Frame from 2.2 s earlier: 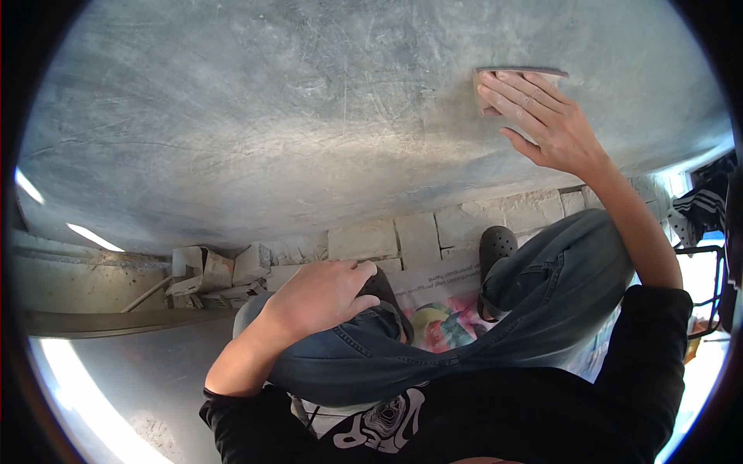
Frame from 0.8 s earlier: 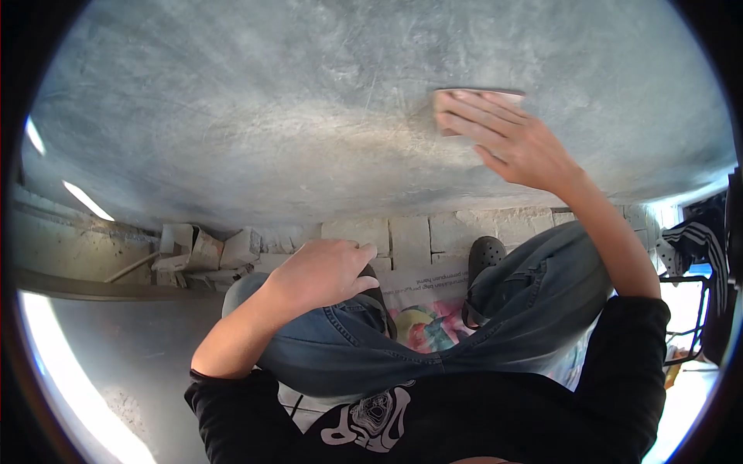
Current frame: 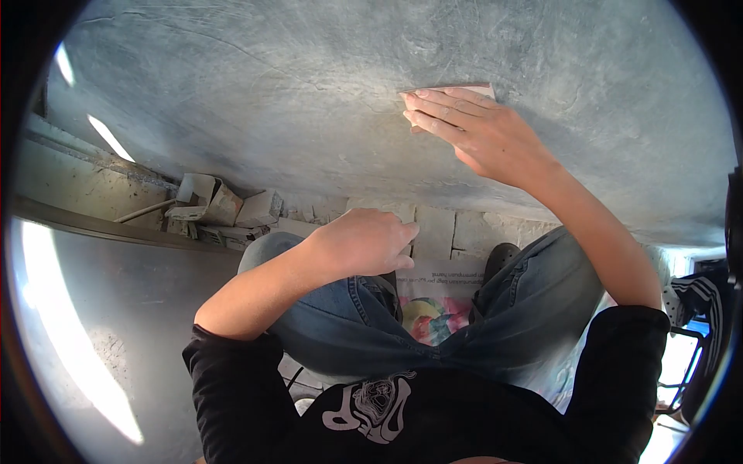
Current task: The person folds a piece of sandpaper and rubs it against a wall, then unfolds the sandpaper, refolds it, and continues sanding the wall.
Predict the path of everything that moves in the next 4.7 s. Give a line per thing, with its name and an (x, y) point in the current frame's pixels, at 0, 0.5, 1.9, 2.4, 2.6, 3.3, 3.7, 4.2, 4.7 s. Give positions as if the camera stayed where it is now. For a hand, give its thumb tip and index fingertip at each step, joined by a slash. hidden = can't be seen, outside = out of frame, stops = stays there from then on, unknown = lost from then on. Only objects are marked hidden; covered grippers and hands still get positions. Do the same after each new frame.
folded reddish-brown sandpaper: (447, 106) (451, 124) (382, 171) (400, 148) (413, 142) (443, 133) (430, 128) (482, 142) (421, 129)
left hand: (407, 263)/(395, 241) (378, 168)/(367, 159) (379, 152)/(374, 150) (409, 142)/(400, 127) (418, 139)/(413, 122) (488, 152)/(435, 120) (468, 154)/(421, 118) (504, 176)/(470, 127) (481, 155)/(424, 123)
right hand: (452, 128)/(419, 114) (461, 139)/(441, 94) (512, 213)/(497, 197) (515, 252)/(500, 230) unknown

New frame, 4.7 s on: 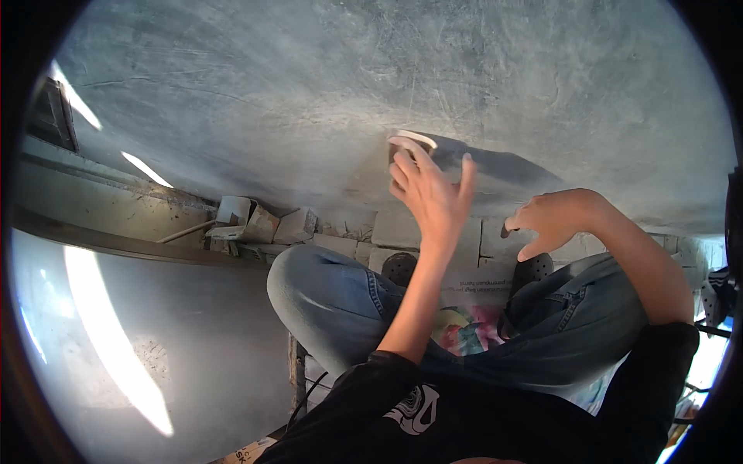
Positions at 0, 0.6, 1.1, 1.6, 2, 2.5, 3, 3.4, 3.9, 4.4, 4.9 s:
folded reddish-brown sandpaper: (411, 146) (400, 139) (418, 141) (385, 142) (373, 145) (427, 142) (378, 144) (365, 151) (414, 148) (387, 150) (368, 158)
left hand: (475, 164)/(413, 140) (470, 156)/(404, 131) (469, 160)/(414, 135) (432, 152)/(384, 137) (435, 151)/(381, 137) (473, 165)/(421, 138) (422, 161)/(369, 140) (412, 159)/(377, 144) (459, 168)/(416, 146) (441, 165)/(382, 144) (424, 143)/(372, 145)

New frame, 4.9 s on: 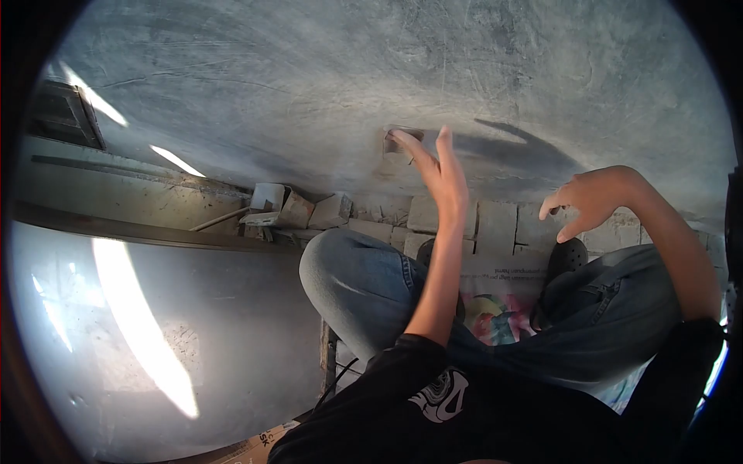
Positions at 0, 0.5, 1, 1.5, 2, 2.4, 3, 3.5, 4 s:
folded reddish-brown sandpaper: (402, 140) (447, 130) (410, 131) (382, 139) (424, 131) (436, 132) (379, 132) (384, 139) hidden
left hand: (458, 125)/(405, 128) (517, 147)/(442, 122) (474, 137)/(417, 121) (417, 128)/(392, 127) (495, 142)/(427, 120) (497, 147)/(431, 124) (422, 126)/(375, 122) (474, 143)/(402, 125) unknown

